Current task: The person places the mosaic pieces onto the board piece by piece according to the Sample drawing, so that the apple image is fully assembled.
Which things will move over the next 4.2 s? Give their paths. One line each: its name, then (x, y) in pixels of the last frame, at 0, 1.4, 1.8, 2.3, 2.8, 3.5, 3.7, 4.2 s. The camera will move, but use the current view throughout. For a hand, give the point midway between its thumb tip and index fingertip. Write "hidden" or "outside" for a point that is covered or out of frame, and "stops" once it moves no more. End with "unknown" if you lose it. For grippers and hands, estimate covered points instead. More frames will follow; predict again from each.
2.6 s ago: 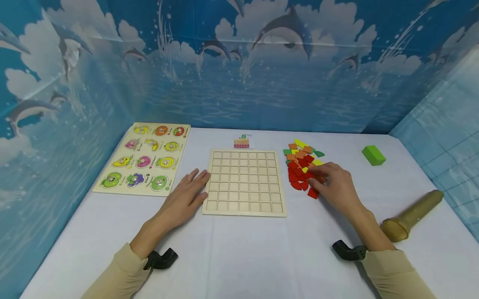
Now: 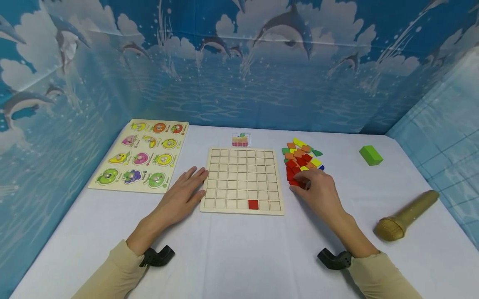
red quarter-circle tile: (295, 183) (267, 200) (263, 204) stops
red square tile: (296, 171) (296, 171) (296, 171) (296, 171) (298, 172) (299, 175) (298, 176) (269, 189)
right hand: (300, 184) (275, 197) (268, 201) (272, 197) (302, 175) (302, 179) (302, 180) (277, 192)

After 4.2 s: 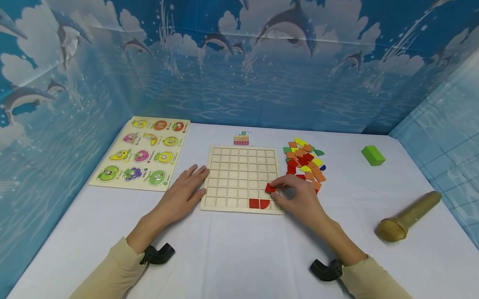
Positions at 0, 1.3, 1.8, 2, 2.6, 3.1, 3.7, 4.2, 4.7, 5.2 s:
red square tile: (270, 189) (245, 202) stops
red square tile: (290, 176) (290, 176) (290, 176) (290, 176) (290, 176) (290, 176) (287, 179) (283, 180) (245, 195) (232, 201)
right hand: (279, 191) (253, 205) (248, 205) (248, 205) (279, 181) (296, 178) (294, 179) (288, 181) (252, 197) (239, 203)

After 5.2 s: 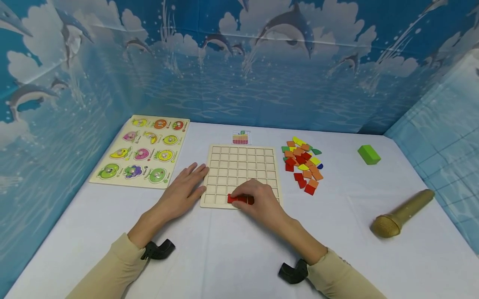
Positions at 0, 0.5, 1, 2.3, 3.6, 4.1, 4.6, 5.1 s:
red square tile: (290, 162) (290, 162) hidden (279, 170) (220, 199) stops
right hand: (238, 201) (241, 198) (283, 166) (284, 172) (227, 201) (226, 202) (231, 197) (275, 182)

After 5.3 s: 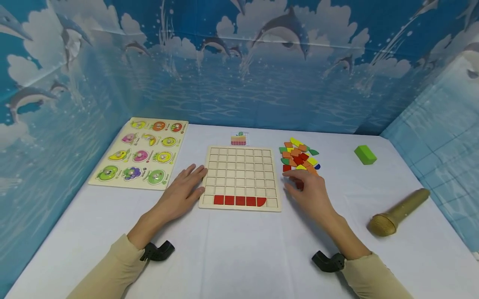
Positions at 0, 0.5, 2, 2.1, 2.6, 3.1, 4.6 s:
red quarter-circle tile: (300, 183) (300, 183) (247, 186) (236, 189) (209, 199) stops
right hand: (290, 181) (306, 184) (253, 184) (243, 186) (218, 195) (215, 199) (291, 168)

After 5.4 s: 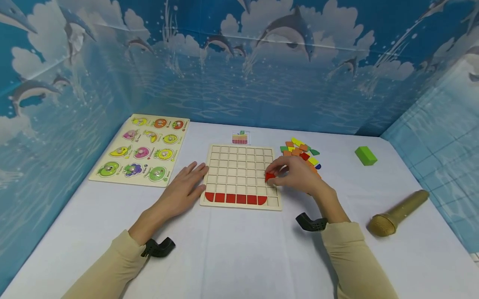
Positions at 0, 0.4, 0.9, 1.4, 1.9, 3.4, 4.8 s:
red square tile: (270, 177) (264, 185) (262, 190) stops
red square tile: (296, 177) (296, 177) (296, 177) (296, 177) (297, 176) (251, 190) (252, 191)
right hand: (275, 178) (268, 187) (266, 189) (301, 175) (306, 176) (260, 192) (314, 191)

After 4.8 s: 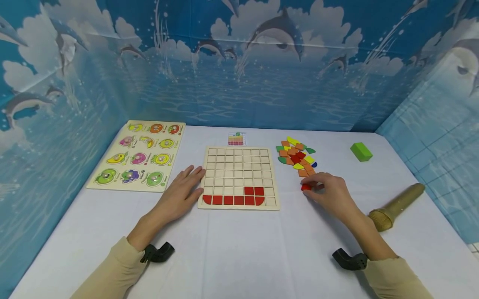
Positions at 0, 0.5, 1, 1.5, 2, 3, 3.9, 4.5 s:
red square tile: (306, 188) (293, 186) (252, 187) (239, 190) stops
red square tile: (300, 155) (300, 155) (300, 155) (300, 155) (300, 155) (300, 155) (296, 152) (253, 168)
right hand: (310, 188) (295, 186) (255, 187) (241, 190) (242, 190) (306, 151) (304, 147) (259, 165)

